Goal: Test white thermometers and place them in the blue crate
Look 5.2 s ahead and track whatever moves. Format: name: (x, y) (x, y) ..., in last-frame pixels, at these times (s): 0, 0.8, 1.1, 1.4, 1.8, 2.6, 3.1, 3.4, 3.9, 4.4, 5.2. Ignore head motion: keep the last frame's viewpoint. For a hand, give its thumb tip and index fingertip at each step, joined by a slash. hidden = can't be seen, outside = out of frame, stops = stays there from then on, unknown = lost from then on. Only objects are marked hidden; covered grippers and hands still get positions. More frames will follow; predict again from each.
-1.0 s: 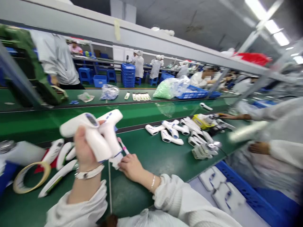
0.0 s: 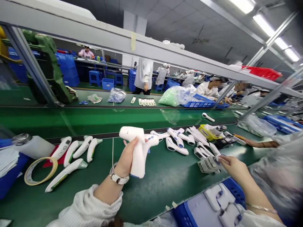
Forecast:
white thermometer with blue buttons: (136, 146) (146, 154) (147, 156) (148, 155) (146, 154) (140, 152) (137, 148) (148, 151) (151, 152) (152, 149) (149, 145)
white thermometer with blue buttons: (151, 141) (158, 147) (158, 148) (158, 148) (155, 149) (155, 150) (168, 151) (168, 148) (162, 152) (162, 151) (177, 151)
small white wiping cloth: (217, 160) (157, 160) (158, 159) (159, 158) (156, 175) (155, 179) stops
left hand: (138, 136)/(148, 140) (150, 145)/(155, 153) (150, 145)/(154, 153) (153, 147)/(155, 149) (149, 145)/(152, 151) (140, 144)/(144, 137) (135, 136)/(147, 143) (156, 158)/(150, 140) (154, 159)/(149, 136) (153, 157)/(148, 135) (154, 153)/(151, 143)
right hand: (218, 157)/(218, 159) (158, 157)/(154, 156) (156, 156)/(152, 155) (160, 158)/(156, 156) (155, 167)/(152, 165) (150, 164)/(146, 154) (162, 165)/(161, 154) (165, 162)/(163, 153) (165, 162)/(163, 148) (164, 165)/(165, 148) (185, 160)/(166, 152)

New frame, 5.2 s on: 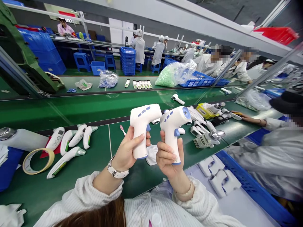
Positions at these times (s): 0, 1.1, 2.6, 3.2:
white thermometer with blue buttons: (141, 127) (142, 129) (142, 125) (164, 149)
white thermometer with blue buttons: (172, 130) (182, 128) (171, 145) (168, 172)
left hand: (146, 134)/(144, 124) (145, 136)/(143, 124) (149, 135)/(143, 124) (159, 159)/(175, 162)
right hand: (180, 139)/(161, 132) (182, 143)/(181, 132) (169, 149)/(166, 146) (171, 156)/(164, 153)

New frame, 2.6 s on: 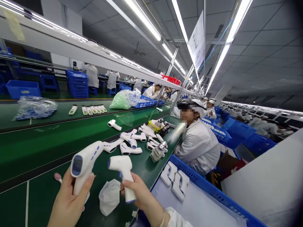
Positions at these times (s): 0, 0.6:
white thermometer with blue buttons: (85, 165) (119, 183)
white thermometer with blue buttons: (125, 174) (127, 212)
left hand: (94, 175)/(87, 162) (115, 200)/(132, 193)
right hand: (122, 182)/(121, 177) (127, 189)/(121, 187)

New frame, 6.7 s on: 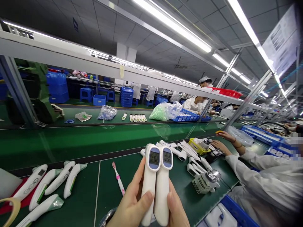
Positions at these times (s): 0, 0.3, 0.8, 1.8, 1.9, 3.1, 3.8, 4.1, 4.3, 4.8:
white thermometer with blue buttons: (150, 177) (149, 178) (148, 178) (137, 175) (136, 174) (138, 171) (156, 187) (150, 186) (144, 184) (147, 185)
white thermometer with blue buttons: hidden (162, 178) (161, 180) (163, 179) (165, 178) (171, 179) (177, 190) (176, 189) (177, 190) (178, 191)
left hand: (150, 185)/(147, 159) (141, 172)/(145, 159) (143, 172)/(141, 156) (143, 175)/(140, 165) (144, 174)/(139, 163) (132, 163)/(147, 165) (152, 187)/(151, 164) (152, 184)/(145, 159) (148, 175)/(147, 161) (146, 174)/(145, 165)

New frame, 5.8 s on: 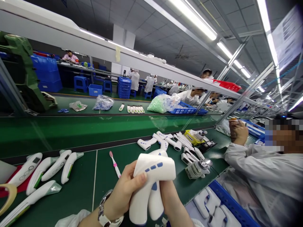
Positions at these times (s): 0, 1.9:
white thermometer with blue buttons: (156, 199) (169, 181)
right hand: (161, 165)/(151, 170) (169, 184)/(166, 179)

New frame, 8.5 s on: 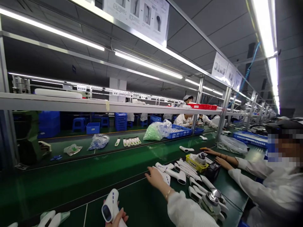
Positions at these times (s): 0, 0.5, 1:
white thermometer with blue buttons: (164, 177) (161, 170) (146, 198)
right hand: (145, 177)/(144, 173) (153, 177)/(154, 172) (146, 182)/(141, 181)

